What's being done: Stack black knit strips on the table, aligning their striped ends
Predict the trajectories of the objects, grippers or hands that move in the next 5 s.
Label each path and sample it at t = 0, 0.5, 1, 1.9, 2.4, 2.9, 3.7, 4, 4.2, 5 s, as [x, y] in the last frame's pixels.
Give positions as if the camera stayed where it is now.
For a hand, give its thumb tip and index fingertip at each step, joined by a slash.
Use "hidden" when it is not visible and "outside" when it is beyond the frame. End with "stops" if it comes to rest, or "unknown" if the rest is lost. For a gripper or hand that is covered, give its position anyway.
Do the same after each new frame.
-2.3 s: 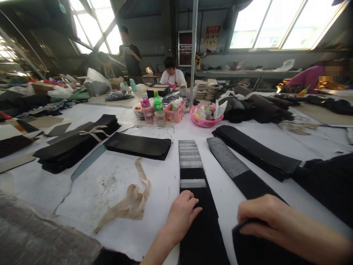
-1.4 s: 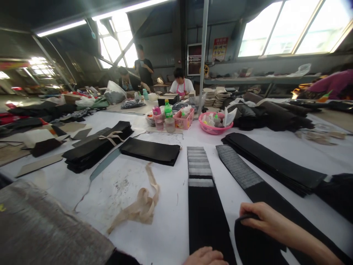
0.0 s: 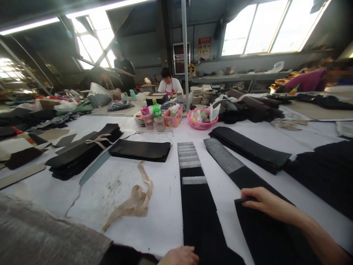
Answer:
black knit strip: [270, 237] [266, 228] [248, 229] [231, 213] [237, 198] [200, 212] [198, 203] stops
right hand: [243, 203]/[248, 207] [240, 201]/[243, 203] [228, 208]/[232, 212] [227, 179]/[221, 171] [232, 154]/[232, 152] [202, 182]/[203, 186] [204, 179]/[206, 185] stops

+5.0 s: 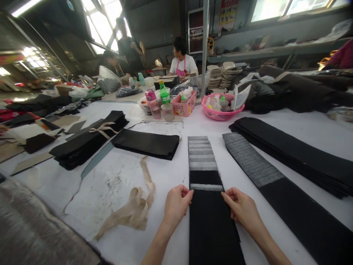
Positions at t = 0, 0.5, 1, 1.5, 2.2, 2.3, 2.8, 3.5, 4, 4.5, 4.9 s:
black knit strip: [213, 230] [213, 229] [214, 228] [214, 228] [214, 228] [214, 229] [214, 235] [214, 238] [214, 237] stops
left hand: [191, 189]/[189, 197] [191, 189]/[190, 197] [192, 189]/[190, 198] [192, 188]/[190, 197] [192, 189]/[190, 197] [192, 189]/[190, 197] [191, 191]/[190, 192] [194, 196]/[199, 191] [196, 189]/[195, 189] [198, 187]/[201, 187] [201, 190]/[202, 191]
right hand: [223, 193]/[226, 200] [222, 192]/[226, 200] [224, 192]/[227, 201] [223, 192]/[227, 201] [224, 191]/[227, 200] [223, 192]/[227, 200] [224, 191]/[229, 198] [225, 203]/[219, 191] [209, 189]/[209, 187] [209, 188]/[208, 187] [209, 189]/[208, 191]

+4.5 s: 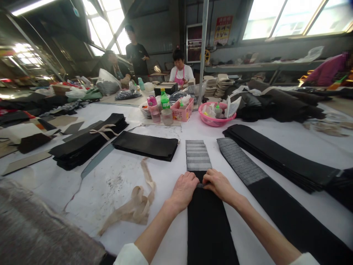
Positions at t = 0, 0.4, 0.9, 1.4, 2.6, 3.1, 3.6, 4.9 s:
left hand: [195, 185]/[198, 185] [198, 187]/[199, 189] [198, 188]/[201, 185] [199, 190]/[204, 185] [195, 190]/[199, 186] [194, 189]/[198, 185] [189, 192]/[193, 187] [200, 194]/[208, 186]
right hand: [205, 186]/[205, 185] [205, 186]/[204, 188] [207, 189]/[203, 188] [209, 188]/[204, 187] [209, 189]/[203, 185] [209, 189]/[203, 186] [209, 189]/[204, 186] [215, 189]/[211, 188]

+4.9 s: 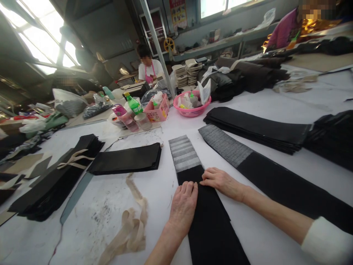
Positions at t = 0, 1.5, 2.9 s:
black knit strip: [212, 224] [213, 226] [211, 238]
left hand: [192, 194]/[198, 183] [198, 193]/[205, 182] [177, 201]/[175, 194]
right hand: [205, 184]/[201, 185] [215, 182]/[206, 178] [198, 189]/[200, 188]

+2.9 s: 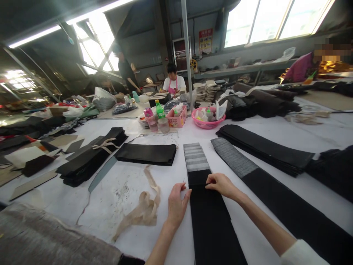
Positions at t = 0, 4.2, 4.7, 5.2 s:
black knit strip: [214, 225] [207, 203] stops
right hand: [207, 187]/[208, 186] [311, 152]/[310, 152] unknown

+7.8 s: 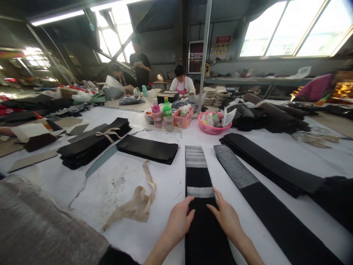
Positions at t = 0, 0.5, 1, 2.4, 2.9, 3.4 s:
black knit strip: [205, 236] [206, 232] [209, 225] [208, 244] stops
black strip with grey striped end: [200, 192] [203, 194] [207, 194] [201, 191] stops
black knit strip: hidden hidden [295, 238] hidden [264, 256] [231, 242]
left hand: [193, 211]/[194, 197] [191, 212]/[196, 205] [189, 213]/[196, 209] [190, 213]/[194, 211] [200, 221]/[204, 221] [227, 255]/[229, 232]
right hand: [211, 203]/[214, 188] [214, 210]/[213, 196] [256, 192]/[250, 186] unknown

